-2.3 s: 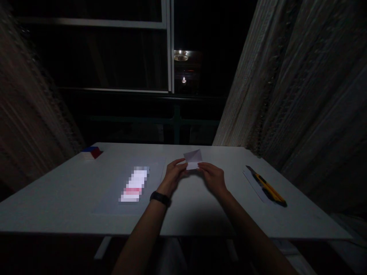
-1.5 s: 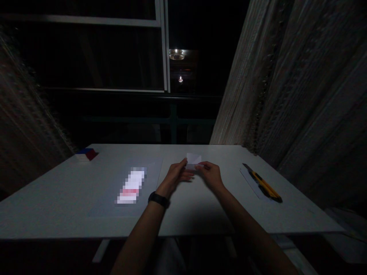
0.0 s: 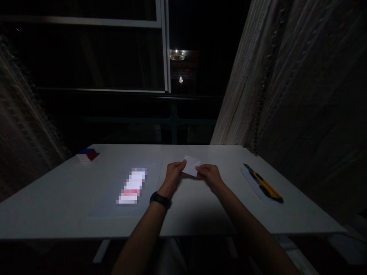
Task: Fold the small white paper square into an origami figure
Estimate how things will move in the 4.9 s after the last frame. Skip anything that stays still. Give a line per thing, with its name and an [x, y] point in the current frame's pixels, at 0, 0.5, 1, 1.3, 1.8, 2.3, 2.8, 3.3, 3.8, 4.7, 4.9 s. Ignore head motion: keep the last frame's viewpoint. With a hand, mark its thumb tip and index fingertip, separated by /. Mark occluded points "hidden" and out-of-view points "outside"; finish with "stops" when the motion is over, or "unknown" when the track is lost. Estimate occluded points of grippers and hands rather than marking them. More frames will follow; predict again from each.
small white folded paper: [192, 166] [188, 166] [193, 166] [194, 167] [193, 178] [193, 174] [192, 172] [192, 172] [191, 170] [191, 180] [191, 182]
left hand: [188, 161]/[189, 167] [185, 160]/[185, 166] [192, 165]/[190, 162] [191, 165]/[190, 165] [194, 167]/[192, 166] [197, 175]/[192, 164] [194, 169]/[188, 159] [191, 166]/[188, 160] [190, 165]/[187, 160] [195, 169]/[192, 172] [196, 170]/[192, 174]
right hand: [196, 168]/[198, 170] [195, 171]/[193, 174] [195, 170]/[200, 159] [193, 173]/[196, 164] [197, 172]/[198, 173] [200, 174]/[201, 173] [200, 175]/[200, 174] [198, 175]/[200, 176] [201, 168]/[200, 171] [197, 173]/[198, 176] [196, 173]/[197, 174]

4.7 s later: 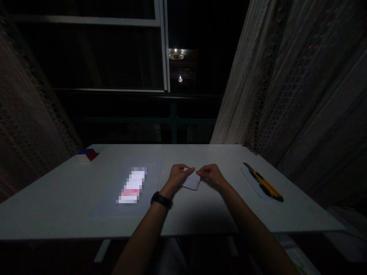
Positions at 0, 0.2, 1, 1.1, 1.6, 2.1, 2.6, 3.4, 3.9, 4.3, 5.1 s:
small white folded paper: [192, 180] [192, 182] [192, 173] [194, 170] [194, 169] [194, 172] [195, 174] [198, 170] [199, 172] [196, 174] [195, 174]
left hand: [196, 169]/[192, 171] [196, 169]/[192, 173] [192, 165]/[190, 165] [194, 167]/[190, 162] [190, 164]/[188, 161] [196, 172]/[191, 162] stops
right hand: [197, 173]/[198, 176] [197, 172]/[197, 174] [197, 170]/[200, 174] [199, 167]/[202, 172] [197, 168]/[201, 173] [198, 173]/[197, 164] [199, 174]/[197, 164] [203, 169]/[205, 158] [204, 170]/[205, 159] [201, 173]/[201, 162] [203, 174]/[199, 163]

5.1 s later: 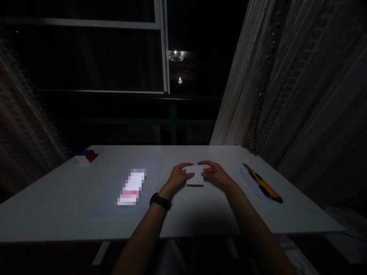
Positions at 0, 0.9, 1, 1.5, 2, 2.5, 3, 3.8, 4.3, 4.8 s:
left hand: [195, 175]/[193, 165] [192, 166]/[192, 166] [193, 168]/[193, 165] [193, 168]/[192, 169] [191, 166]/[191, 169] [192, 167]/[190, 167] [191, 170]/[186, 159] [186, 162]/[186, 165] [190, 166]/[187, 161] [192, 171]/[189, 162]
right hand: [203, 176]/[198, 165] [200, 178]/[197, 166] [200, 172]/[197, 167] [200, 165]/[204, 173] [202, 164]/[203, 171] [198, 173]/[198, 157] [198, 173]/[194, 168] [195, 183]/[192, 178] [196, 177]/[194, 177] [195, 175]/[194, 175]

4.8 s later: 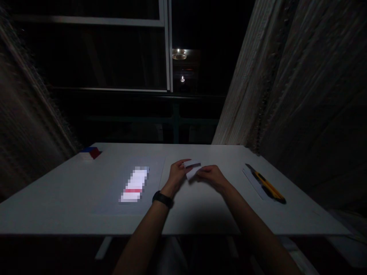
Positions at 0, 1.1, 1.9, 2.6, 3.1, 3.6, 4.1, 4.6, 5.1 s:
left hand: [194, 169]/[191, 160] [195, 170]/[193, 163] [194, 166]/[194, 171] [194, 168]/[191, 166] [193, 166]/[192, 161] [196, 170]/[194, 169] [195, 171]/[195, 166] [193, 170]/[193, 166] [192, 169]/[192, 164]
right hand: [197, 174]/[196, 174] [201, 165]/[203, 167] [200, 167]/[201, 161] [196, 170]/[198, 162] [198, 171]/[197, 164] [198, 169]/[197, 164] [201, 171]/[197, 166] [199, 170]/[197, 167] [197, 171]/[195, 165]

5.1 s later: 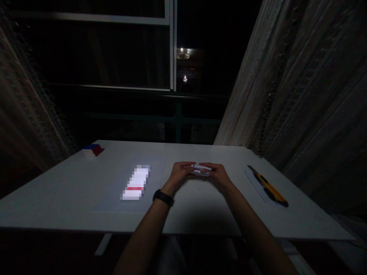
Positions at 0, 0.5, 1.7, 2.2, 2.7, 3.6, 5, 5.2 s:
small white folded paper: [200, 170] [199, 173] [197, 171] [198, 175] [197, 176] [195, 175] stops
left hand: [196, 169]/[196, 164] [197, 170]/[195, 168] [194, 170]/[194, 169] [196, 174]/[195, 174] [194, 174]/[194, 173] [194, 171]/[192, 173] [193, 173]/[193, 169] [192, 172]/[193, 169]
right hand: [201, 171]/[199, 165] [201, 171]/[198, 165] [198, 170]/[194, 163] [199, 175]/[196, 168] [199, 174]/[195, 170] [195, 178]/[199, 157] [198, 172]/[196, 164] [198, 173]/[195, 164]

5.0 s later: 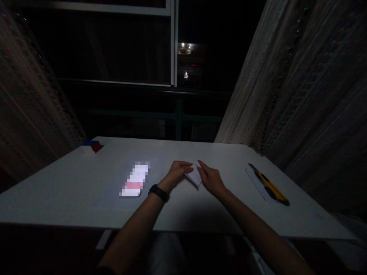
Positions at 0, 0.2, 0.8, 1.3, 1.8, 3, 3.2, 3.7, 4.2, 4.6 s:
left hand: [194, 170]/[194, 166] [193, 169]/[194, 167] [193, 168]/[194, 167] [195, 171]/[191, 173] [195, 170]/[191, 173] [197, 173]/[190, 176] [196, 173]/[188, 176] [196, 173]/[189, 175] stops
right hand: [199, 170]/[197, 161] [199, 170]/[196, 161] [198, 172]/[196, 162] [200, 170]/[197, 162] [201, 170]/[198, 166] stops

